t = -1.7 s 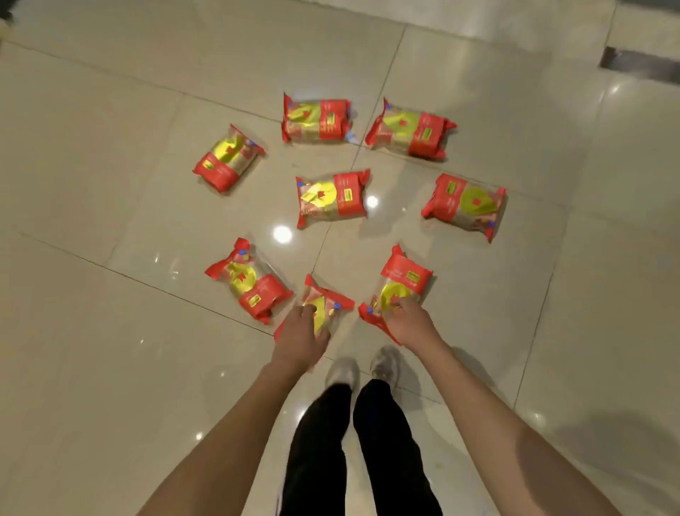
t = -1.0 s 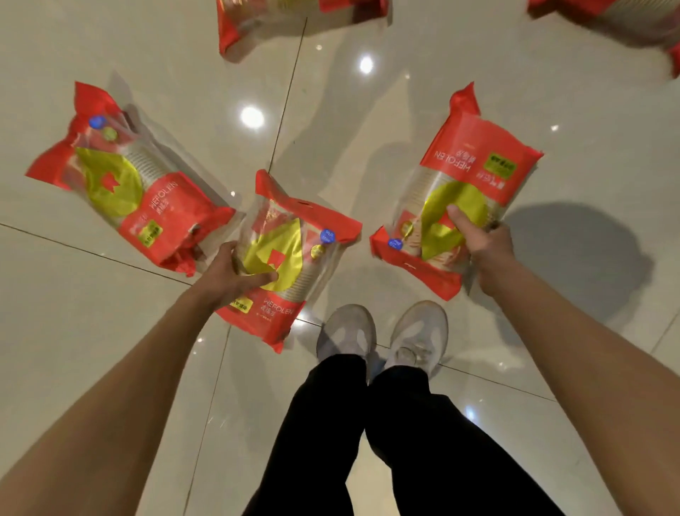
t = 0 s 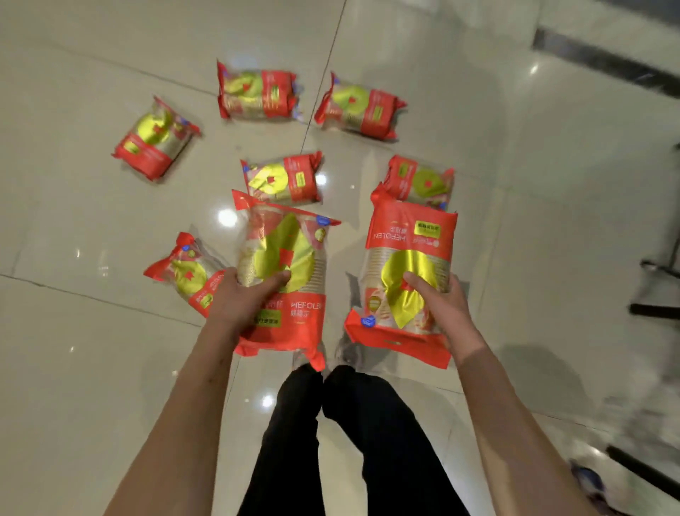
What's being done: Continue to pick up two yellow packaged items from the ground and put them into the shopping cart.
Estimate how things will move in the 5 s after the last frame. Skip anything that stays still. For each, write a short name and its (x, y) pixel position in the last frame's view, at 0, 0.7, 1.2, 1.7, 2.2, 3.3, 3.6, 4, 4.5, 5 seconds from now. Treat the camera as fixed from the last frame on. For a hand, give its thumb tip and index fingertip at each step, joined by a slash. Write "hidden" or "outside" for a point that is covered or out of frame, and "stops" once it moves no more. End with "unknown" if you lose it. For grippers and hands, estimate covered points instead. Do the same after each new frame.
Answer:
red and yellow pack of paper cups: (284, 277) hidden hidden hidden hidden outside outside outside outside outside
red and yellow pack of paper cups: (406, 277) hidden hidden hidden hidden hidden hidden outside outside outside

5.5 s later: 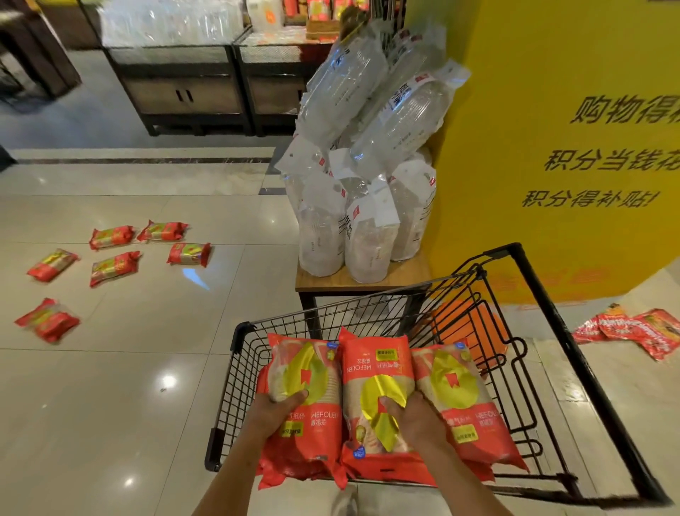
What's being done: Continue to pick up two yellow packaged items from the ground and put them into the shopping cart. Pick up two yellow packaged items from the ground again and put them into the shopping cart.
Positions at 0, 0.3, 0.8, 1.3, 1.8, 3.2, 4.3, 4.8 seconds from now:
left hand: (308, 400)/(292, 404) (310, 394)/(277, 383) (296, 366)/(287, 352) (101, 428)/(99, 419) outside outside (30, 271)/(22, 271) (53, 313)/(33, 316)
right hand: (380, 396)/(407, 402) (387, 398)/(409, 402) (357, 341)/(358, 324) (133, 394)/(134, 373) outside outside (55, 241)/(55, 239) (106, 268)/(114, 261)

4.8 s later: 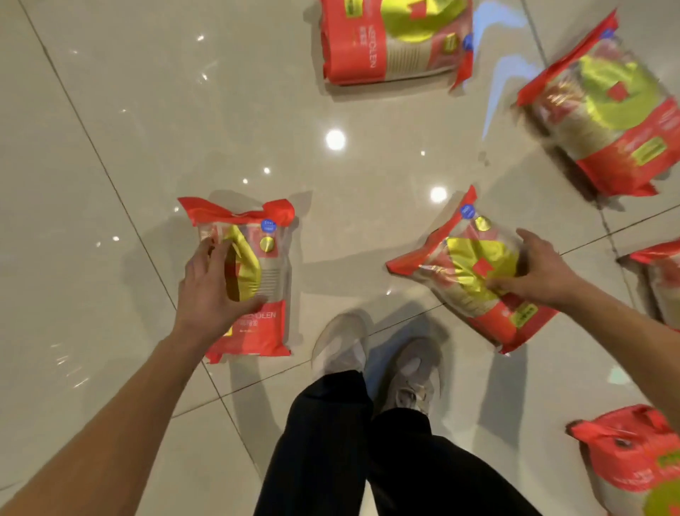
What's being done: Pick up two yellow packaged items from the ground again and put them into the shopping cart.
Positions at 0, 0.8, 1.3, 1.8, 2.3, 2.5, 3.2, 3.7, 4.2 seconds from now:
red and yellow pack of paper cups: (244, 279) (258, 280) (142, 310) hidden hidden hidden hidden hidden hidden
red and yellow pack of paper cups: (483, 271) (434, 266) hidden hidden hidden hidden hidden hidden hidden
left hand: (263, 301)/(224, 242) (268, 297)/(233, 289) unknown
right hand: (479, 292)/(511, 241) (431, 275)/(468, 252) unknown

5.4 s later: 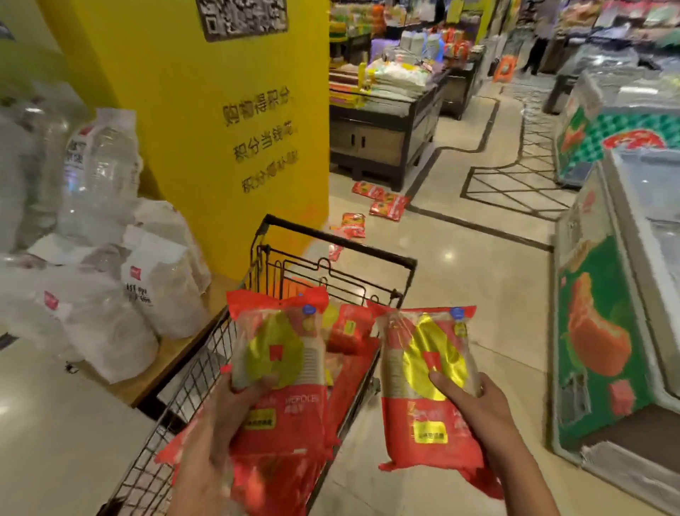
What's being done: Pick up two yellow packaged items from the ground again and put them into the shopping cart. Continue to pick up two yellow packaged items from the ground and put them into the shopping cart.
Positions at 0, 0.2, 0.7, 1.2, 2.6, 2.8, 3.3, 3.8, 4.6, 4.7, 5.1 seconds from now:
red and yellow pack of paper cups: (278, 378) (283, 354) (285, 330) (291, 336) (295, 347) (295, 347) (295, 347) hidden hidden hidden hidden
red and yellow pack of paper cups: (430, 388) (411, 332) (355, 258) (337, 276) (407, 245) (407, 245) hidden hidden hidden hidden hidden
left hand: (282, 381)/(263, 364) (283, 350)/(260, 346) (294, 324)/(271, 341) (298, 334)/(283, 346) (294, 358)/(266, 373) (285, 401)/(253, 432) outside unknown
right hand: (433, 382)/(445, 375) (408, 326)/(415, 327) (344, 275)/(346, 280) (327, 296)/(329, 298) (301, 291)/(295, 293) (288, 331)/(276, 337) outside unknown

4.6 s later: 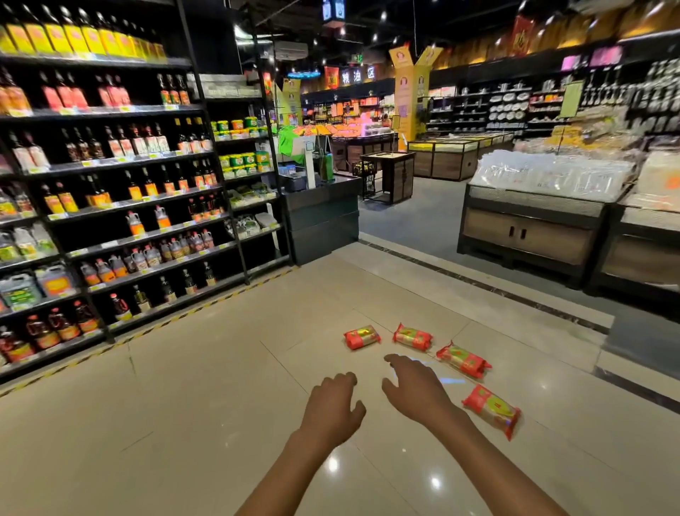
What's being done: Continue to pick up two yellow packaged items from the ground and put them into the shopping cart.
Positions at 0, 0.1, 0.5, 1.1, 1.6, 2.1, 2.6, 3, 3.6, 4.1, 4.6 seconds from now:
red and yellow pack of paper cups: (361, 337) (361, 337) (361, 337) (361, 337) (361, 337) (361, 337) (361, 337) (363, 336) (370, 329) (381, 278) (388, 214)
red and yellow pack of paper cups: (413, 337) (413, 337) (413, 337) (413, 337) (413, 337) (413, 337) (413, 337) (411, 337) (405, 333) (405, 278) (413, 216)
left hand: (362, 399)/(355, 379) (351, 363)/(346, 349) (351, 290)/(351, 282) (372, 244)/(370, 241) (383, 237)/(382, 236) (379, 250)/(377, 249) (379, 311)/(373, 306) (364, 333)/(358, 330) (372, 324)/(367, 329) (381, 276)/(378, 280) (388, 214)/(386, 218)
right hand: (385, 378)/(386, 356) (374, 348)/(377, 333) (373, 287)/(376, 282) (394, 247)/(396, 246) (404, 237)/(406, 236) (412, 256)/(413, 257) (409, 311)/(410, 310) (409, 334)/(414, 332) (403, 329)/(412, 331) (403, 273)/(410, 278) (411, 212)/(419, 218)

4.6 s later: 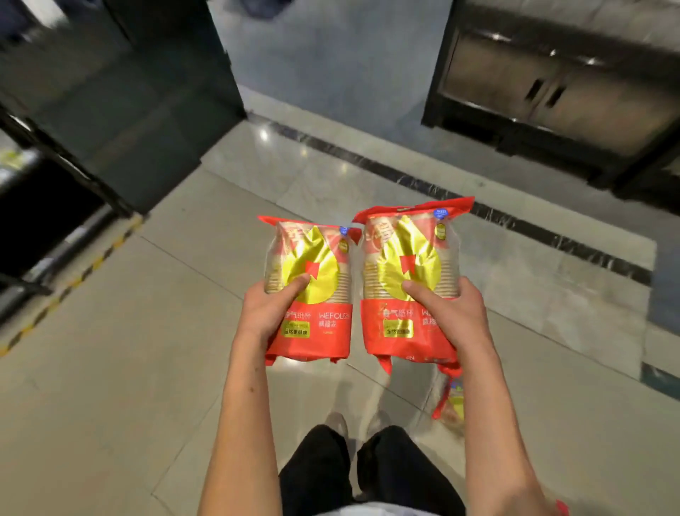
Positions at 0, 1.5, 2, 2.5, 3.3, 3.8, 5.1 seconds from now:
red and yellow pack of paper cups: (309, 289) (678, 302) outside hidden hidden hidden hidden
red and yellow pack of paper cups: (411, 282) outside outside hidden hidden hidden hidden
left hand: (310, 278)/(302, 285) outside/(637, 270) outside unknown
right hand: (406, 285)/(430, 282) outside unknown

